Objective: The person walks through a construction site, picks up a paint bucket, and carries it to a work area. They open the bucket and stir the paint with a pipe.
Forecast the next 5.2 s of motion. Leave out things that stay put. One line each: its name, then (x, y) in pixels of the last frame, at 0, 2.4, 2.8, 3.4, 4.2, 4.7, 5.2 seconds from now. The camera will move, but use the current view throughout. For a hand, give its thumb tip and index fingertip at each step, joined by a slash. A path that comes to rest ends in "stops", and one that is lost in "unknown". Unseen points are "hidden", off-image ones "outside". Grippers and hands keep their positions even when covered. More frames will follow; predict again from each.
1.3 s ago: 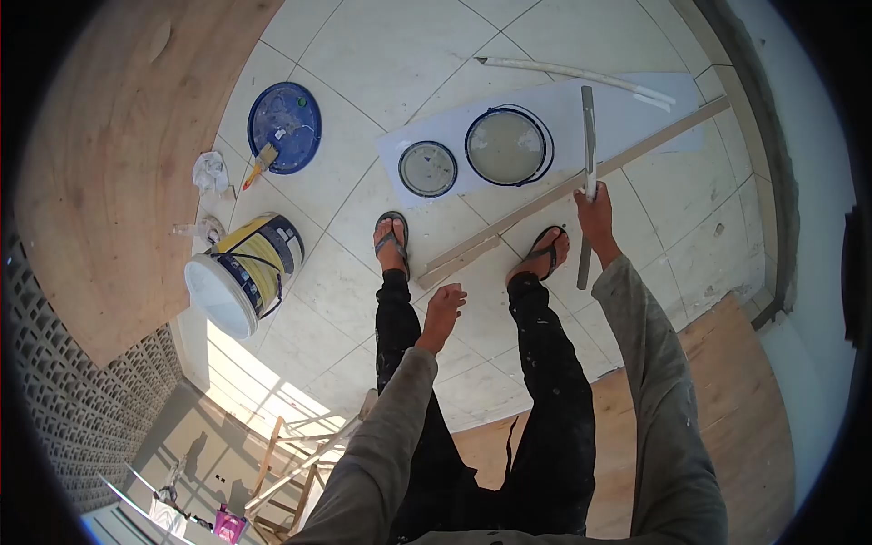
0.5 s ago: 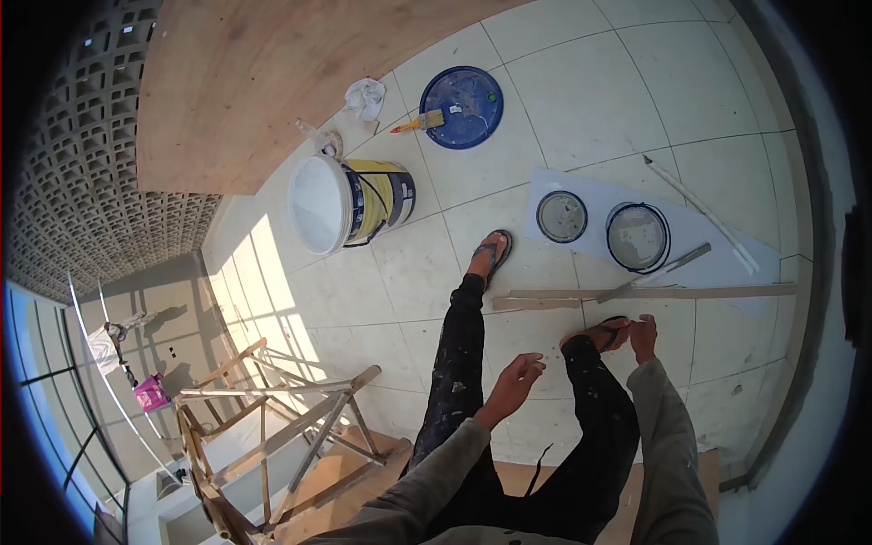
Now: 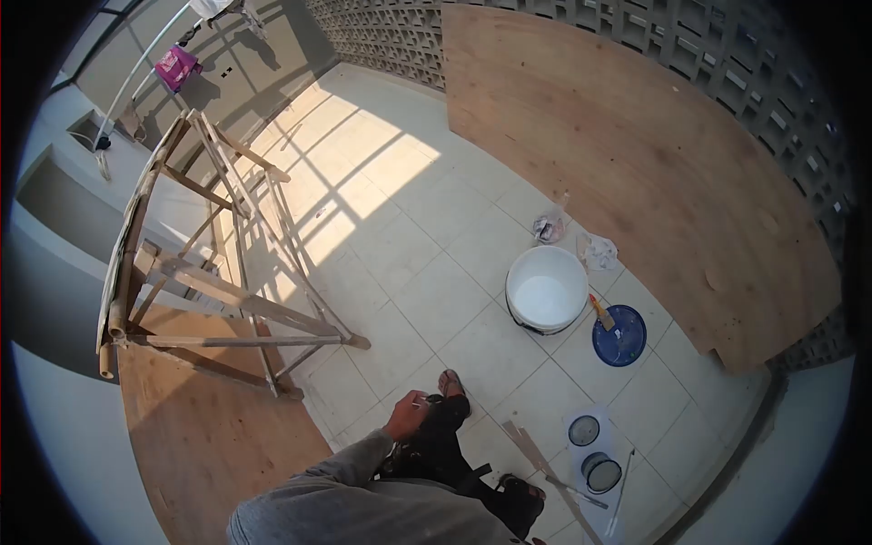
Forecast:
left hand: (427, 400)/(425, 392) (280, 146)/(284, 150) (255, 146)/(257, 149) (239, 160)/(242, 163) (201, 193)/(204, 194) (193, 221)/(196, 223) (212, 214)/(215, 219)
right hand: (544, 515)/(544, 512) (314, 75)/(315, 77) (292, 102)/(295, 102) (242, 129)/(244, 130) (205, 177)/(207, 177) (180, 205)/(183, 205) (182, 211)/(185, 210)

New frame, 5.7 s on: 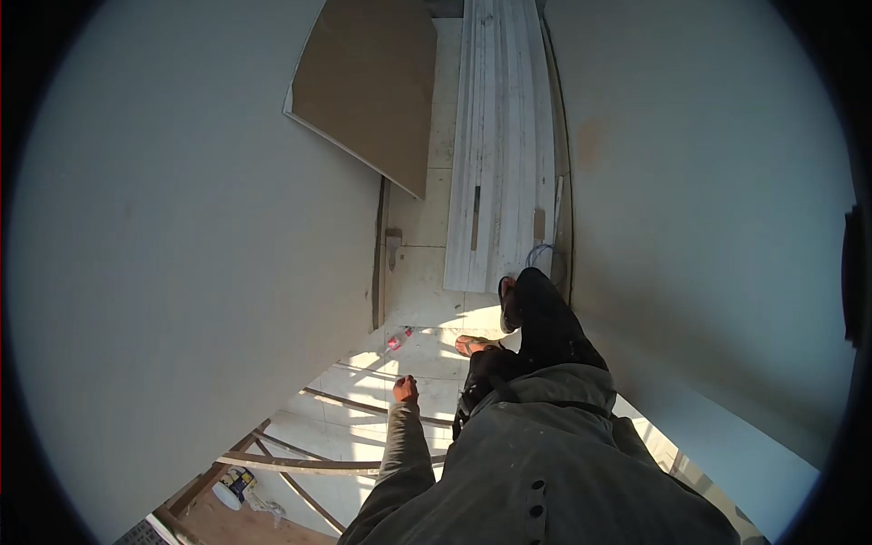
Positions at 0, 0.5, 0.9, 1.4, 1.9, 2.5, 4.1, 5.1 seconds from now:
left hand: (406, 373)/(412, 377) (400, 216)/(405, 220) (404, 98)/(404, 108) outside outside outside outside outside
right hand: (584, 407)/(579, 409) (594, 183)/(589, 185) (559, 31)/(556, 34) (524, 48)/(522, 51) outside outside outside outside

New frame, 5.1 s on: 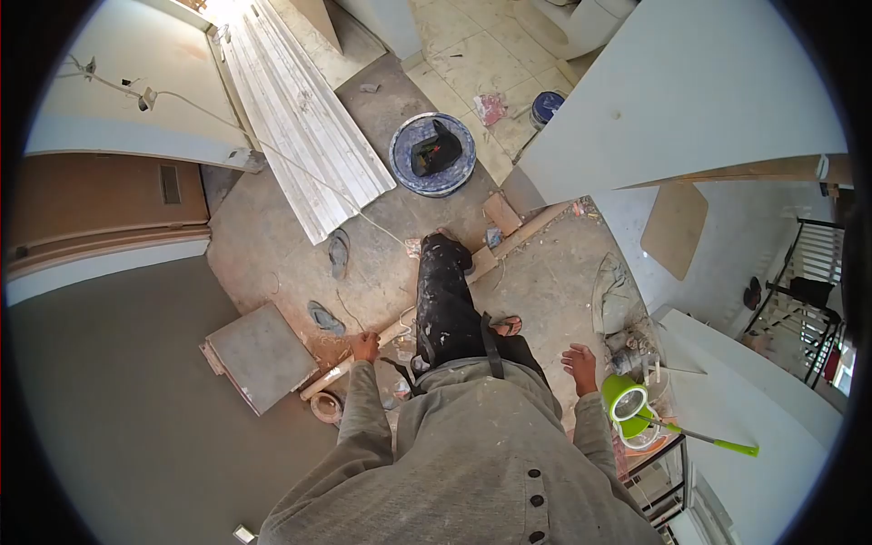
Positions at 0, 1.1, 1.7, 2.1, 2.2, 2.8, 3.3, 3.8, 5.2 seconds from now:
small paint bucket, partly filled: (546, 113) (546, 113) (544, 106) (506, 57) (475, 43) (248, 145) (229, 158) (246, 55) outside
small blue bucket lid with white sticker: (549, 106) (549, 106) (550, 100) (504, 45) (472, 35) (242, 135) (218, 155) (232, 55) outside
left hand: (373, 328)/(375, 331) (334, 291)/(336, 297) (347, 265)/(347, 270) (333, 238)/(334, 241) (335, 190)/(337, 192) (231, 145)/(252, 143) (212, 153)/(209, 163) (229, 62)/(227, 65) outside/(181, 0)
right hand: (571, 351)/(571, 345) (539, 125)/(540, 131) (557, 111)/(554, 108) (503, 50)/(507, 53) (471, 46)/(477, 48) (234, 147)/(244, 135) (310, 109)/(320, 95) (336, 43)/(345, 43) outside

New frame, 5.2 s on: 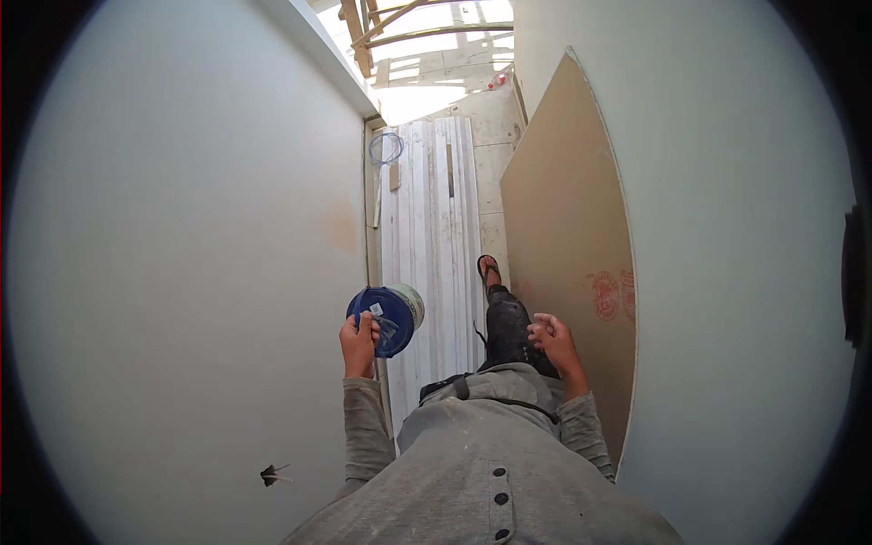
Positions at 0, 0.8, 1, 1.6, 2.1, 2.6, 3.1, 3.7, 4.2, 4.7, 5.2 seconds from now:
small paint bucket, partly filled: (394, 315) (407, 71) (410, 31) outside (298, 25) (295, 44) (279, 41) (265, 41) (279, 16) outside outside
small blue bucket lid with white sticker: (380, 322) (405, 72) (406, 32) outside (295, 27) (293, 46) (276, 42) (262, 43) (276, 17) outside outside
left hand: (367, 309)/(371, 317) (392, 62)/(401, 67) (392, 28)/(401, 32) (339, 1)/(344, 1) (289, 30)/(291, 29) (287, 51)/(289, 48) (271, 46)/(274, 44) (254, 45)/(257, 44) (270, 18)/(273, 18) outside outside
right hand: (536, 324)/(534, 315) (513, 38)/(513, 44) (504, 11)/(504, 15) (462, 15)/(462, 18) outside (366, 2)/(367, 4) (325, 20)/(326, 23) (327, 2)/(328, 4) outside outside outside

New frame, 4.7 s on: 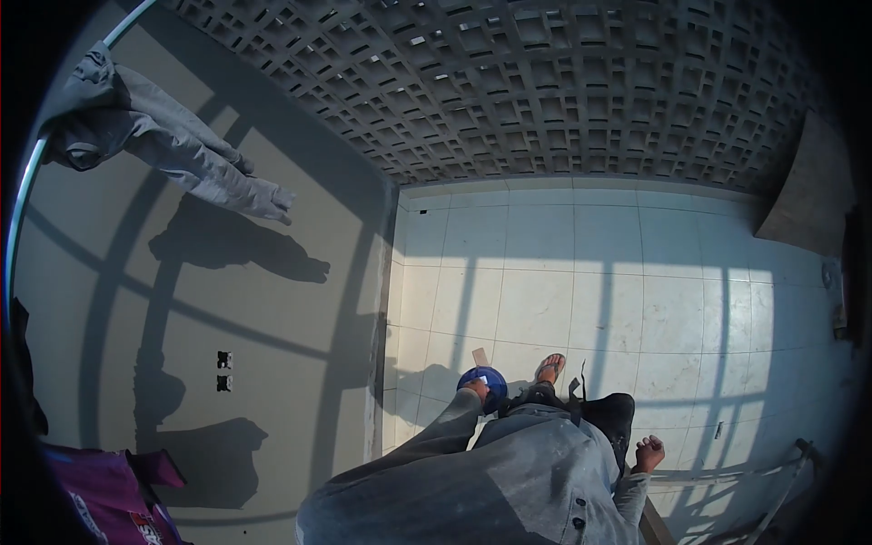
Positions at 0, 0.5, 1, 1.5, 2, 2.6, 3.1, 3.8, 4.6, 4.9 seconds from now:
small paint bucket, partly filled: (482, 388) (605, 284) (779, 257) hidden hidden hidden hidden hidden hidden hidden
small blue bucket lid with white sticker: (481, 388) (593, 277) (771, 247) hidden hidden hidden hidden hidden hidden hidden
left hand: (481, 380)/(482, 386) (602, 260)/(601, 267) (778, 236)/(776, 237) unknown
right hand: (643, 442)/(648, 436) (642, 453)/(640, 455) (777, 392)/(777, 390) (817, 398)/(816, 399) unknown

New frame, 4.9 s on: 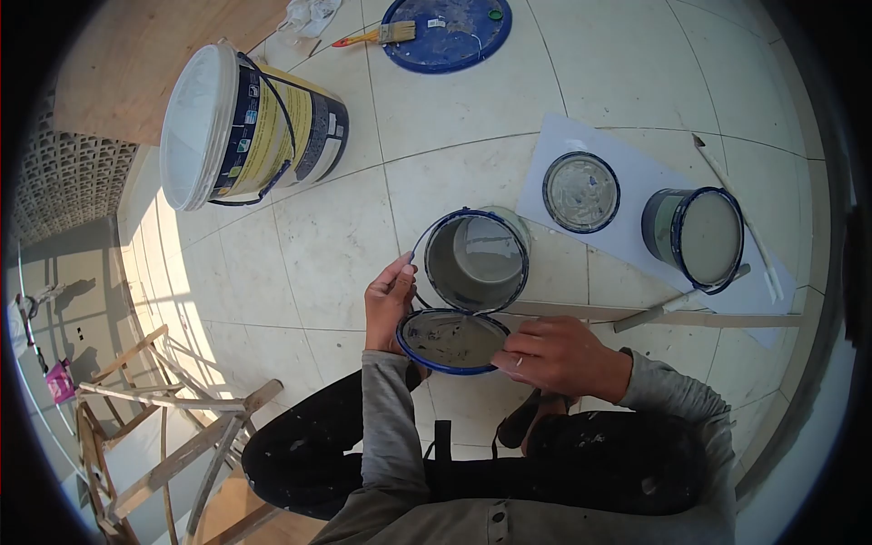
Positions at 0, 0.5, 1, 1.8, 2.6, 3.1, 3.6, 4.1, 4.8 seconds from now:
small paint bucket, partly filled: (480, 256) (480, 258) (484, 258) (472, 259) (370, 173) (422, 179) (425, 218) stops
small blue bucket lid with white sticker: (454, 341) (547, 339) (564, 320) stops
large blue bucket lid: (446, 27) (446, 27) (446, 27) (446, 27) (456, 83) (459, 187) (447, 192) stops
paintbrush with yellow and red handle: (379, 34) (379, 34) (379, 34) (379, 34) (381, 84) (346, 188) (351, 211) stops
left hand: (409, 267)/(411, 255) (411, 269)/(427, 264) (425, 275)/(433, 264) (415, 289)/(421, 273) (333, 236)/(332, 213) (381, 230)/(379, 215) (387, 266)/(385, 250) (386, 270)/(386, 257) (362, 271)/(369, 261)
right hand: (518, 367)/(509, 354) (582, 380)/(570, 371) (574, 365)/(574, 356) (574, 235)/(571, 223) (475, 152)/(459, 136) (474, 271)/(463, 256) (489, 292)/(479, 278) (529, 285)/(521, 276) (743, 283)/(735, 279)

